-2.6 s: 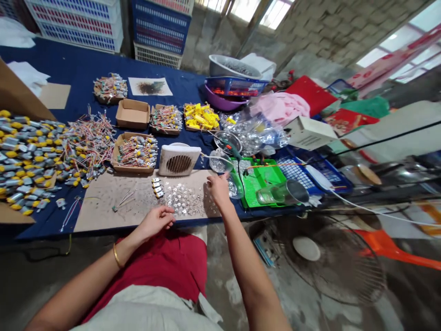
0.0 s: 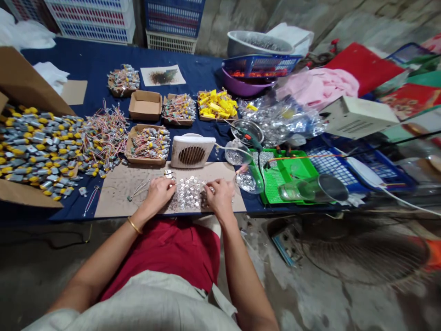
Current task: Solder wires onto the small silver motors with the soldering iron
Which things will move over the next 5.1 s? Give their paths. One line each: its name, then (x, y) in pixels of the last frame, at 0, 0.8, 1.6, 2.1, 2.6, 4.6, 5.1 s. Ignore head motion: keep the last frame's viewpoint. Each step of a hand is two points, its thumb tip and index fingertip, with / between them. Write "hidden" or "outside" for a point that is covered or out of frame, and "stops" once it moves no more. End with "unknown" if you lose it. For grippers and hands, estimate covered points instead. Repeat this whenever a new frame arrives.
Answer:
green soldering gun: (249, 135) (249, 135) (249, 135) (249, 135) (249, 135) (356, 310) (282, 245)
left hand: (175, 185)/(175, 186) (183, 198)/(182, 195) (186, 194)/(184, 195) (185, 195)/(184, 196) (177, 206)/(177, 207) (173, 189)/(176, 180) (118, 193)/(123, 184)
right hand: (205, 185)/(205, 186) (208, 209)/(207, 210) (204, 211)/(203, 211) (215, 211)/(214, 212) (205, 202)/(203, 205) outside/(333, 322) unknown

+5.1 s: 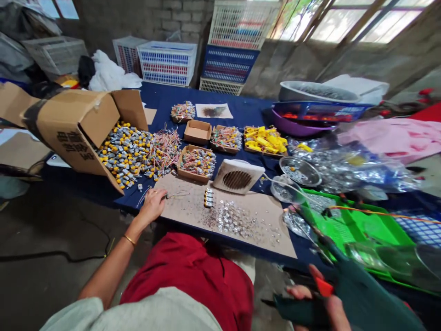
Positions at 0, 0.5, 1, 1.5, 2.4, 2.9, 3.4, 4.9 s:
green soldering gun: (363, 330) (279, 237) (263, 240) (279, 277) (279, 275) (273, 272) (270, 270) (261, 269)
thin wire leads with small end piece: (175, 195) (190, 205) (200, 212) (209, 246) (210, 242) (212, 242) (213, 241) (207, 241)
left hand: (164, 200)/(169, 193) (194, 200)/(193, 203) (204, 212)/(201, 214) (214, 233)/(207, 236) (215, 230)/(210, 234) (216, 231)/(213, 234) (215, 231)/(213, 233) (211, 230)/(207, 230)

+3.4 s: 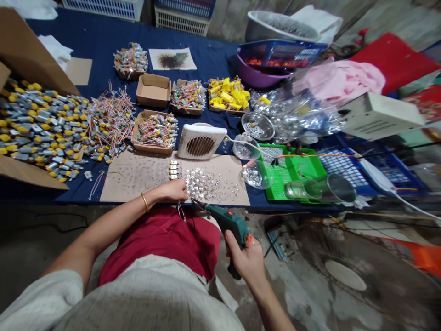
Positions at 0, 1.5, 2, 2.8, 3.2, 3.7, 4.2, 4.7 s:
green soldering gun: (230, 222) (222, 224) (209, 230) (226, 230) (231, 231) (234, 227) (230, 227) (226, 220)
right hand: (225, 230)/(224, 237) (217, 231)/(215, 233) (203, 235)/(201, 233) (218, 237)/(218, 248) (225, 235)/(223, 242) (235, 229)/(223, 240) (228, 234)/(222, 239) (222, 226)/(220, 234)

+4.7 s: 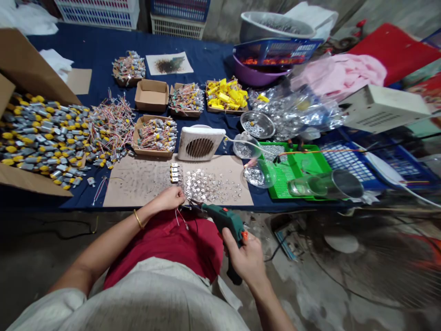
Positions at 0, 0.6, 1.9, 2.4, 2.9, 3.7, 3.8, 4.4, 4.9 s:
green soldering gun: (227, 222) (225, 220) (236, 226) (238, 227) (238, 225) (227, 210) (227, 210) (228, 207) (222, 200)
thin wire leads with small end piece: (181, 216) (181, 216) (182, 215) (181, 214) (182, 213) (161, 195) (162, 195) (168, 187) (166, 183)
left hand: (183, 198)/(181, 202) (182, 198)/(181, 201) (181, 198)/(180, 201) (183, 198)/(180, 201) (182, 197)/(180, 200) (161, 203)/(164, 201) (161, 205)/(165, 202) (168, 187)/(168, 190) (165, 185)/(165, 190)
right hand: (224, 227)/(222, 236) (221, 225)/(219, 232) (231, 231)/(228, 233) (233, 232)/(229, 236) (235, 232)/(233, 245) (222, 213)/(222, 230) (223, 214)/(222, 228) (225, 212)/(227, 229) (219, 203)/(220, 220)

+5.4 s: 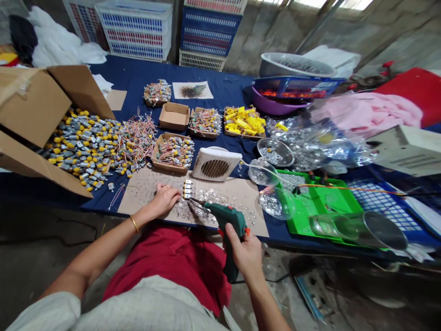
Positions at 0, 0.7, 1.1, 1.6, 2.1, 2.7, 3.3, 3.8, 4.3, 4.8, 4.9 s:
green soldering gun: (229, 220) (221, 207) (221, 214) (218, 220) (210, 227) (217, 230) (221, 232) (222, 234) (234, 241) (232, 216) (226, 211)
left hand: (180, 196)/(180, 198) (182, 193)/(181, 197) (181, 196)/(180, 201) (181, 196)/(181, 202) (181, 196)/(180, 202) (181, 197)/(180, 202) (181, 197)/(181, 201) (171, 197)/(179, 196) (176, 207)/(176, 209) (182, 193)/(182, 197) (182, 193)/(181, 197)
right hand: (227, 223)/(224, 240) (216, 210)/(221, 226) (217, 219)/(224, 236) (215, 226)/(215, 236) (207, 236)/(204, 225) (214, 239)/(213, 228) (216, 239)/(215, 233) (219, 240)/(217, 236) (230, 248)/(226, 245) (228, 221)/(232, 239) (221, 217)/(227, 233)

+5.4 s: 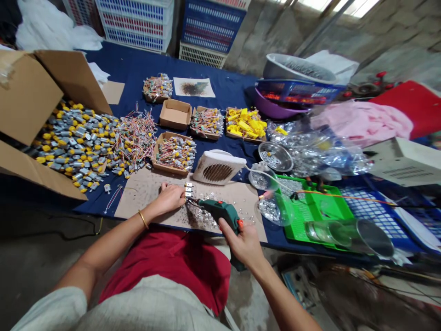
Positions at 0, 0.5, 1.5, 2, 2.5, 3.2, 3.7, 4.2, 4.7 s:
green soldering gun: (224, 214) (221, 210) (251, 235) (278, 266) (262, 231) (269, 239) (258, 232) (241, 215) (250, 214)
small silver motor with yellow cap: (188, 199) (188, 199) (188, 199) (188, 199) (187, 200) (182, 161) hidden hidden hidden
left hand: (182, 197)/(182, 201) (182, 197)/(181, 201) (182, 198)/(181, 201) (179, 200)/(183, 197) (184, 203)/(182, 203) (182, 166)/(180, 170) (162, 169)/(165, 160) (123, 180)/(123, 177) (129, 176)/(126, 178)
right hand: (220, 219)/(226, 234) (216, 215)/(227, 231) (251, 235)/(242, 249) (287, 266)/(261, 256) (280, 233)/(248, 226) (278, 241)/(255, 233) (269, 231)/(251, 226) (251, 207)/(235, 203) (259, 215)/(244, 211)

